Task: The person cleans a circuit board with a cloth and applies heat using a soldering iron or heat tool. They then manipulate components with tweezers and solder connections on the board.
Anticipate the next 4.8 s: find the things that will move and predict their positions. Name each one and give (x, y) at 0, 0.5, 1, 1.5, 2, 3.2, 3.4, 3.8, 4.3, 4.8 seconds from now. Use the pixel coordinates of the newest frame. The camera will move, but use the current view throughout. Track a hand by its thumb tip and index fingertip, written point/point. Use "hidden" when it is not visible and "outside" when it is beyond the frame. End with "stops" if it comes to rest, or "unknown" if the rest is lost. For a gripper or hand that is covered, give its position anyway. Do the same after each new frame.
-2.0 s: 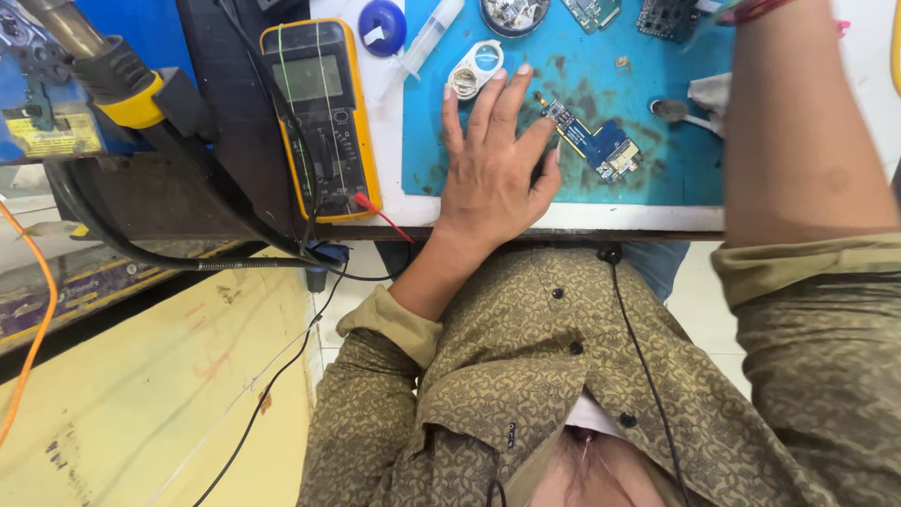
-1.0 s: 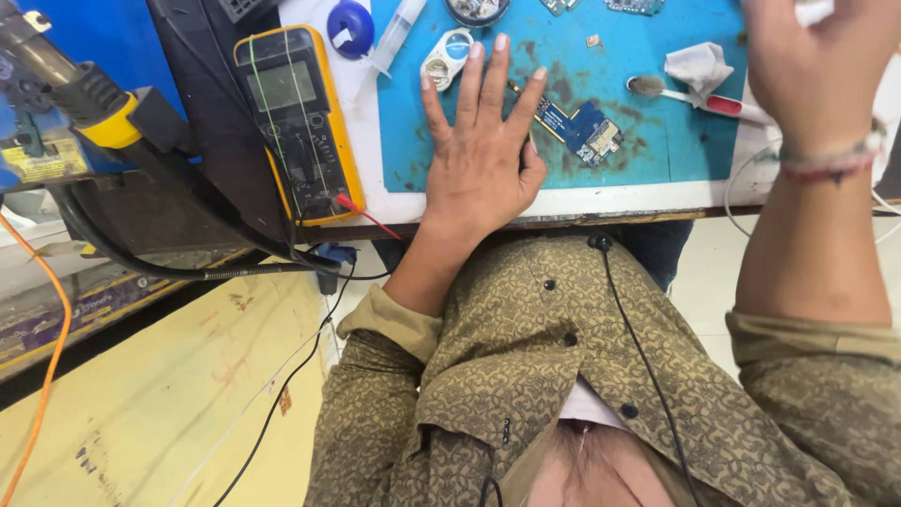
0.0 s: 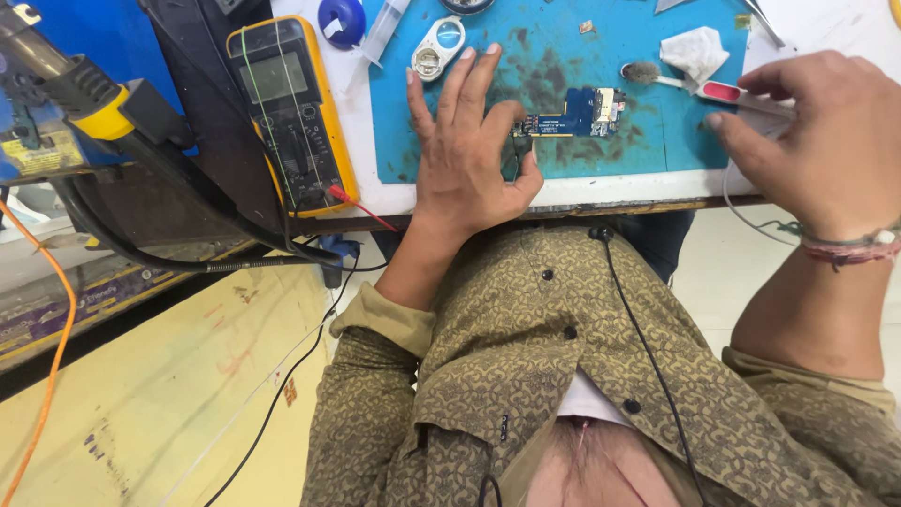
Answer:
blue L-shaped circuit board: (574, 117) (573, 108) (576, 107) (573, 105) (576, 104) (580, 105) (580, 105) (578, 114) (569, 105) (555, 75)
red and white toothbrush: (708, 89) (714, 70) (728, 68) (818, 27) (588, 143) (579, 173) (573, 166) (573, 171) (561, 173) (778, 34)
small white cloth: (694, 54) (703, 49) (713, 49) (797, 24) (787, 40) (787, 40) (787, 40) (787, 40) (787, 40) (786, 54)
left hand: (530, 154)/(515, 121) (532, 149)/(513, 123) (531, 153)/(510, 119) (524, 156)/(506, 127) (524, 156)/(509, 133) (526, 153)/(513, 137) (527, 152)/(514, 135) (525, 151)/(512, 137) (519, 153)/(507, 129) (519, 146)/(503, 107)
right hand: (744, 121)/(764, 103) (742, 111)/(760, 95) (749, 95)/(767, 85) (836, 74)/(850, 15) (617, 172)/(597, 146) (592, 203)/(576, 170) (592, 198)/(577, 167) (593, 203)/(576, 172) (580, 204)/(566, 172) (763, 91)/(777, 49)

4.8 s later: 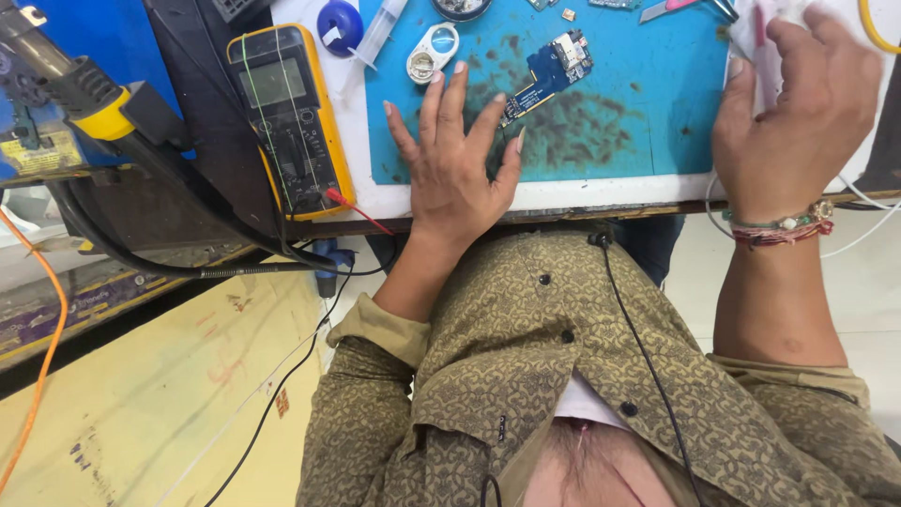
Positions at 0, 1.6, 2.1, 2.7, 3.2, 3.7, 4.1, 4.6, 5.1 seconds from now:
blue L-shaped circuit board: (550, 73) (539, 48) stops
red and white toothbrush: (759, 31) (783, 35) stops
green circuit board: hidden hidden hidden hidden (537, 130) (517, 141) (545, 162) (549, 138) (549, 138)
black and yellow hot air gun: (114, 113) (114, 113) (114, 113) (114, 113) (114, 113) (85, 121) outside (506, 169) (449, 176)
left hand: (517, 144)/(501, 106) (520, 144)/(495, 97) (519, 145)/(494, 100) (521, 156)/(505, 117) (177, 231)/(157, 229) (198, 197)/(180, 196) (139, 224)/(87, 221) (440, 276)/(416, 232) (423, 249)/(378, 193)
right hand: (748, 88)/(759, 47) (565, 30)/(582, 6) unknown

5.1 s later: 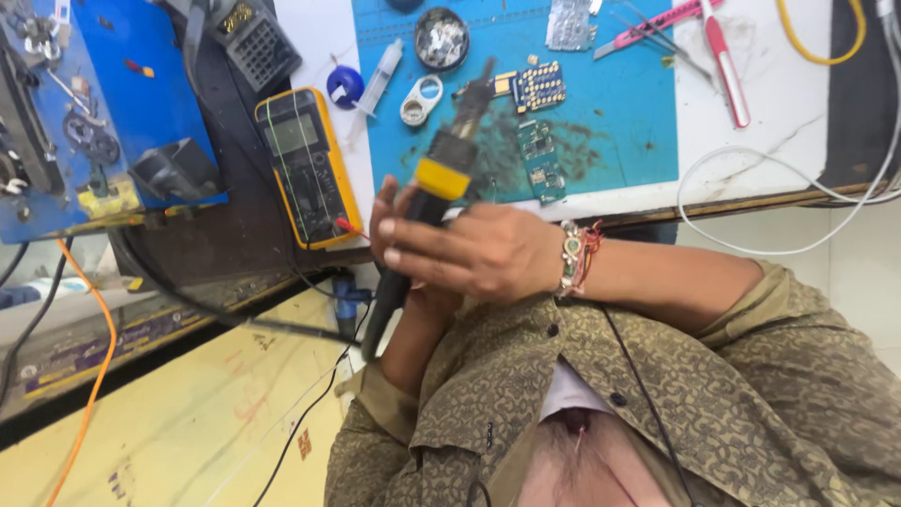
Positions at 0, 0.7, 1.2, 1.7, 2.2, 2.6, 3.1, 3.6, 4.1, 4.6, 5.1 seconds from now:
black and yellow hot air gun: (442, 177) (407, 138) (447, 147) (448, 144) (443, 155) (457, 139) (473, 129) (477, 129) stops
metal tweezers: (667, 42) (672, 26) (639, 141) (585, 125) (556, 128) (585, 132) (593, 130) (589, 131) stops
left hand: (427, 246)/(388, 204) (349, 187)/(339, 169) (384, 141)/(391, 161) (387, 144)/(392, 165) (389, 169)/(395, 189) (414, 134)/(417, 155) (430, 124)/(431, 147) (440, 130)/(439, 154) (445, 139)/(443, 162) stops
right hand: (443, 258)/(393, 248) (718, 60)/(717, 49) (602, 113)/(617, 109) (555, 132)/(557, 115) (545, 142)/(536, 103) (569, 126)/(565, 103) (568, 133)/(570, 121) (565, 135)/(572, 120) (563, 139)/(568, 128) stops

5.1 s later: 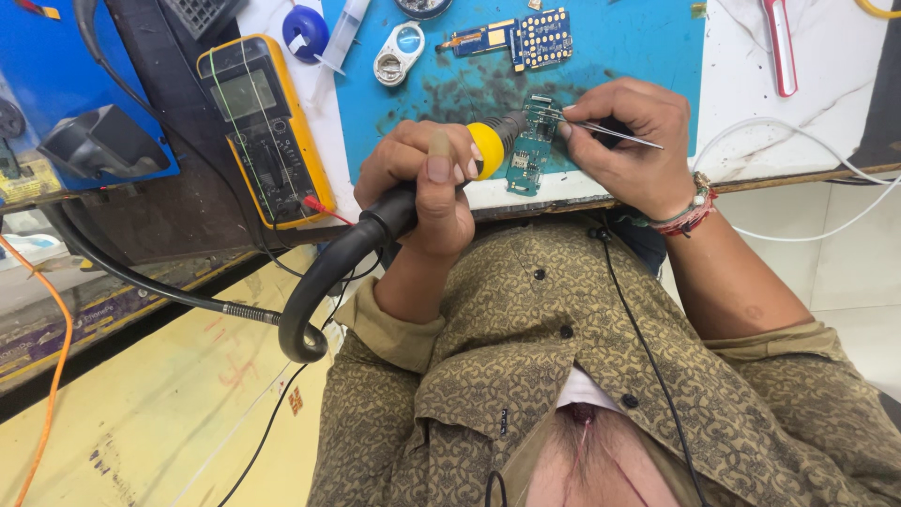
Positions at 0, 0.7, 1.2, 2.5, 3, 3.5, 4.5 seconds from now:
metal tweezers: (602, 130) (601, 129) (601, 131) (610, 106) (606, 115) stops
left hand: (440, 155)/(436, 179) (449, 160)/(441, 180) (450, 162)/(443, 182) (451, 164)/(443, 183) stops
right hand: (569, 127)/(574, 117) (570, 128)/(574, 116) (569, 128)/(572, 116) (587, 105)/(597, 92) (583, 118)/(589, 110) (582, 119)/(587, 111) (579, 120)/(583, 118)

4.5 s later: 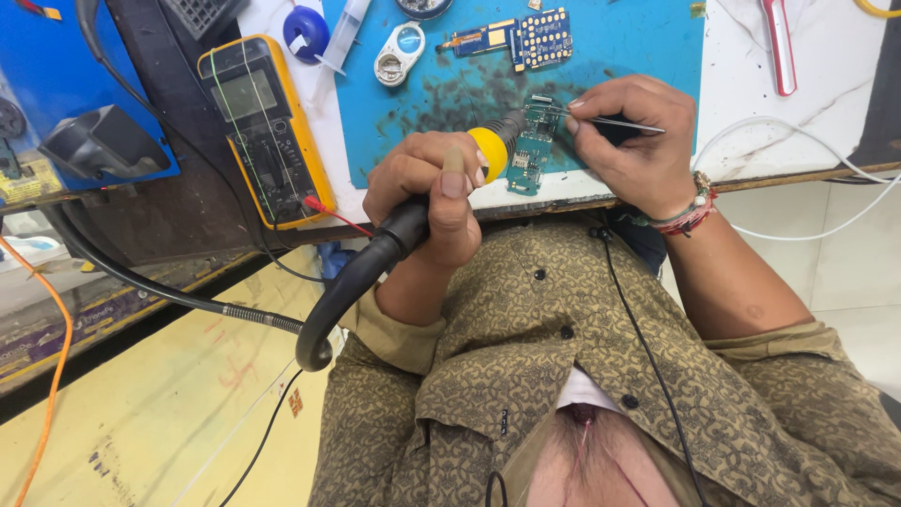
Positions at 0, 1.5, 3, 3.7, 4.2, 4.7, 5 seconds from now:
black and yellow hot air gun: (487, 154) (488, 154) (25, 288) (67, 124) (75, 141) stops
metal tweezers: (601, 120) (603, 120) (627, 90) stops
clear plastic syringe: (345, 32) (345, 32) (345, 32) (345, 32) (345, 32) (355, 9) (345, 24)
left hand: (451, 170)/(447, 189) (456, 174)/(448, 190) (30, 442)/(23, 350) (108, 225)/(151, 179) (307, 195)/(296, 194) (367, 33)/(338, 10) (366, 41)/(334, 16)
right hand: (578, 120)/(582, 117) (580, 119)/(582, 112) (605, 89)/(613, 86) (604, 90)/(615, 81) (607, 92)/(615, 89) stops

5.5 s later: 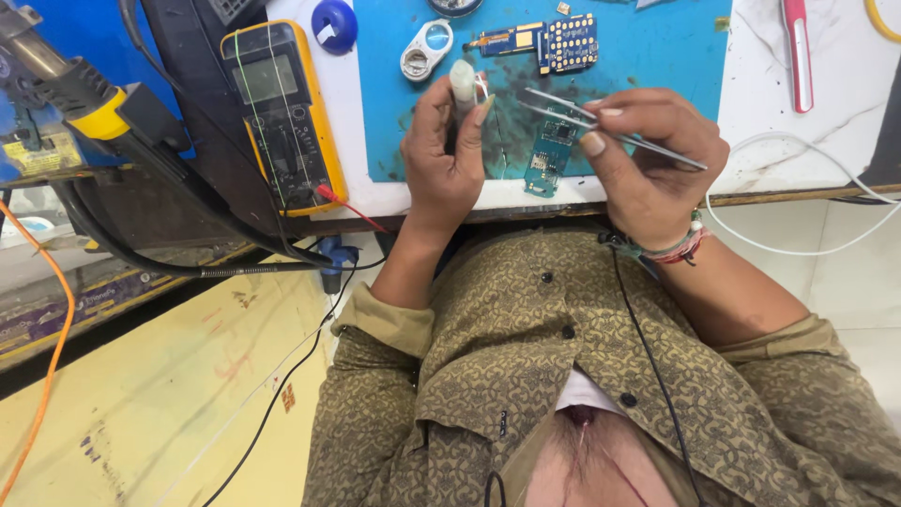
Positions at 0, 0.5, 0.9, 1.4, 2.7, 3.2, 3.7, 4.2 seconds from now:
metal tweezers: (617, 131) (585, 110) (585, 115) (582, 115) (584, 123) (639, 116) (635, 139) (609, 141)
clear plastic syringe: (463, 89) (479, 101) (480, 104) (480, 105) (480, 107) (439, 56) (393, 41) (365, 41)
left hand: (480, 108)/(466, 76) (494, 113)/(477, 87) (495, 113)/(479, 91) (495, 116)/(476, 93) (495, 117)/(476, 94) (431, 84)/(420, 47) (405, 73)/(370, 34) (551, 166)/(528, 130)
right hand: (589, 135)/(606, 119) (559, 117)/(572, 103) (560, 123)/(571, 110) (556, 124)/(567, 111) (557, 126)/(568, 117) (622, 118)/(636, 104) (626, 142)/(631, 125) (599, 143)/(599, 129)

